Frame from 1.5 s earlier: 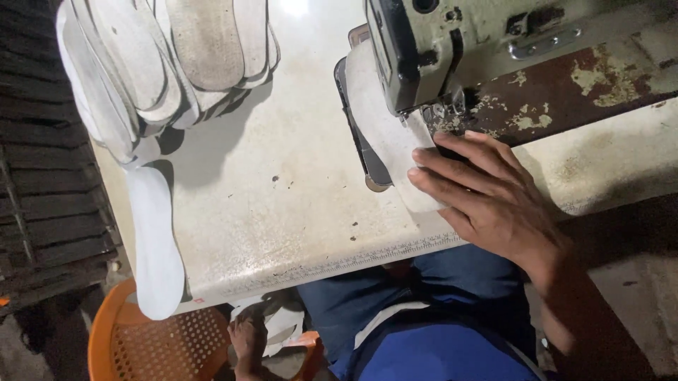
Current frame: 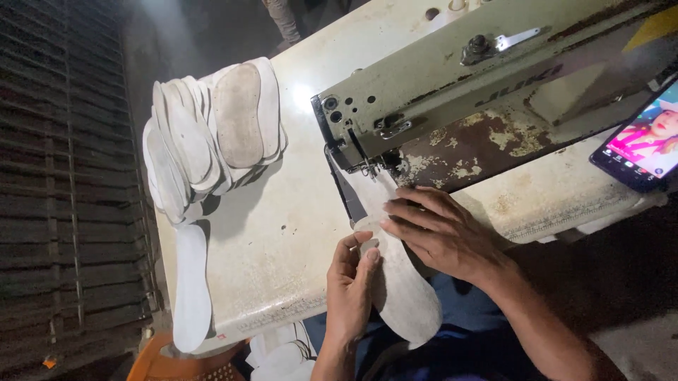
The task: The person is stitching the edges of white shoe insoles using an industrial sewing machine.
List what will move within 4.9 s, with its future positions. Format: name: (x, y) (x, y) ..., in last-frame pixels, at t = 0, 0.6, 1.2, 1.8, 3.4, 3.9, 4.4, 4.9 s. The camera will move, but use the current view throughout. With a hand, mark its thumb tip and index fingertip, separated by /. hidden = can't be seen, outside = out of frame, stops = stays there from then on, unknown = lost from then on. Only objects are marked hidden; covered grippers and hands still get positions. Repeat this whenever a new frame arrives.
off-white insole: (366, 185) (371, 190) (372, 187) (370, 183) hidden hidden (308, 103) (301, 107)
grayish-white insole: (400, 284) (404, 303) (404, 272) (399, 258) hidden hidden hidden (360, 219)
left hand: (374, 252)/(373, 238) (387, 302)/(390, 293) (383, 265)/(385, 251) (393, 285)/(394, 270) unknown
right hand: (398, 232)/(383, 221) (400, 223)/(389, 200) (405, 228)/(386, 205) (409, 225)/(386, 212) unknown

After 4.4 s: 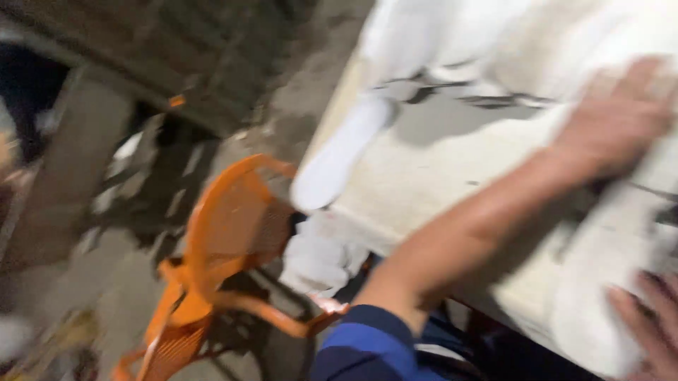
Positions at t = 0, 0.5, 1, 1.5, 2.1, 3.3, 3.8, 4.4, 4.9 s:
off-white insole: (648, 58) (674, 65) (600, 7) (524, 0) stops
grayish-white insole: hidden (622, 260) (632, 252) (646, 240) (637, 230) (638, 245) (650, 250) (667, 252) outside
white insole: hidden hidden hidden hidden hidden hidden hidden (487, 297) (574, 329)
left hand: (651, 124)/(672, 83) (650, 94)/(646, 50) outside (410, 289)/(420, 278) (324, 263)/(332, 249) unknown

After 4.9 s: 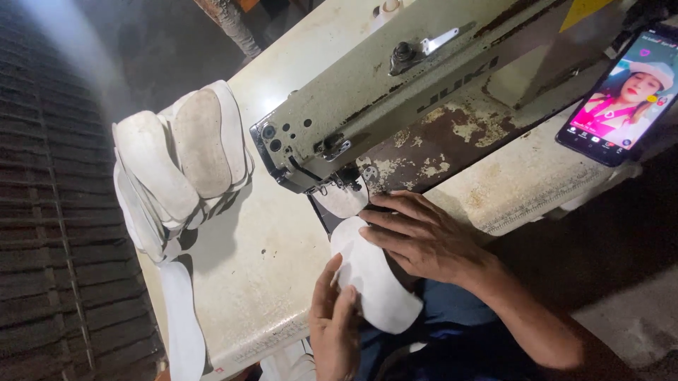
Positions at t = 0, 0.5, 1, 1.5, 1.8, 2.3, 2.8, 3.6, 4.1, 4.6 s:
grayish-white insole: (341, 197) (290, 92) (290, 92) (290, 92) (290, 92) (290, 92) (290, 92) (284, 92) (124, 147) (138, 188)
white insole: (373, 275) (380, 279) (384, 276) (379, 270) (377, 264) (374, 256) (369, 244) (366, 231) (363, 235) (354, 225)
left hand: (353, 290)/(342, 261) (369, 304)/(367, 281) (374, 301)/(369, 273) (368, 287)/(360, 261) (367, 280)/(359, 254) (361, 270)/(356, 246) (295, 222)/(292, 208) (283, 148)/(277, 145) (116, 169)/(116, 174) (189, 343)/(210, 340)
right hand: (384, 238)/(363, 233) (385, 234)/(364, 222) (388, 231)/(368, 221) (387, 233)/(367, 219) (390, 231)/(366, 219) (387, 235)/(364, 227) (387, 235)/(364, 226) (384, 236)/(363, 226) (394, 240)/(357, 230) (397, 245)/(356, 234)

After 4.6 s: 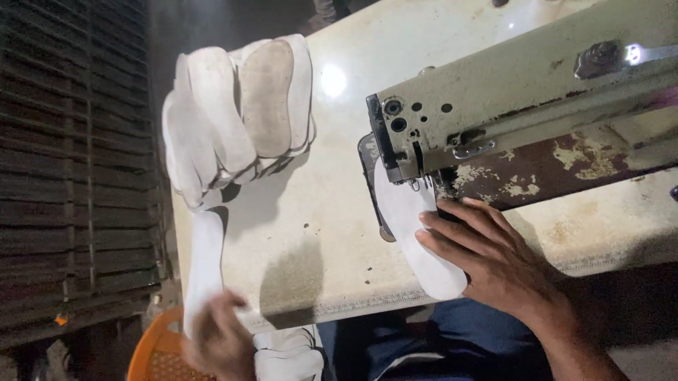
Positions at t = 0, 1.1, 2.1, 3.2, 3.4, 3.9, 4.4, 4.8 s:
white insole: (415, 224) (401, 204) (409, 200) (419, 197) (420, 196) (417, 194) (417, 191) (416, 187)
white insole: hidden hidden (392, 323) (434, 305) (439, 301) (439, 304) (438, 300) (434, 285)
left hand: (219, 298)/(238, 299) (297, 364)/(298, 356) (373, 311)/(352, 280) (403, 275)/(406, 265) (417, 281)/(412, 259) (432, 327)/(433, 318) (426, 322)/(427, 315) (428, 311)/(427, 303)
right hand: (454, 256)/(419, 235) (444, 250)/(419, 235) (438, 250)/(423, 225) (443, 260)/(426, 234) (457, 246)/(429, 240) (452, 244)/(430, 228) (449, 245)/(431, 226) (452, 247)/(431, 231)

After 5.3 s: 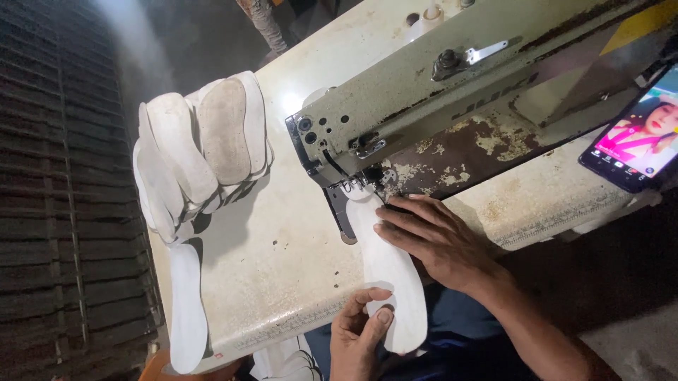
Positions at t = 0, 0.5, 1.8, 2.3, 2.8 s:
white insole: (356, 188) (356, 188) (320, 96) (305, 120) (280, 224)
white insole: (390, 273) (387, 261) (378, 245) (374, 241) (370, 236)
left hand: (387, 310)/(386, 297) (386, 298)/(385, 284) (319, 158)/(328, 151) (293, 182)/(304, 172) (271, 254)/(257, 236)
right hand: (398, 241)/(377, 228) (397, 243)/(376, 234) (414, 253)/(380, 239) (411, 254)/(379, 234) (403, 254)/(373, 240)

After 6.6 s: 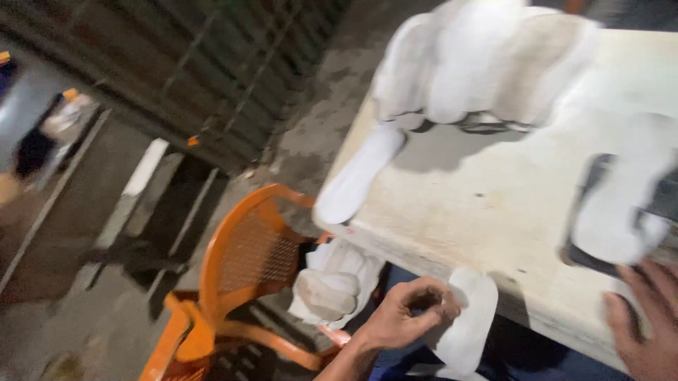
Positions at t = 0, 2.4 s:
white insole: (627, 190) (621, 162)
left hand: (451, 307)/(452, 305) (599, 172)/(580, 166)

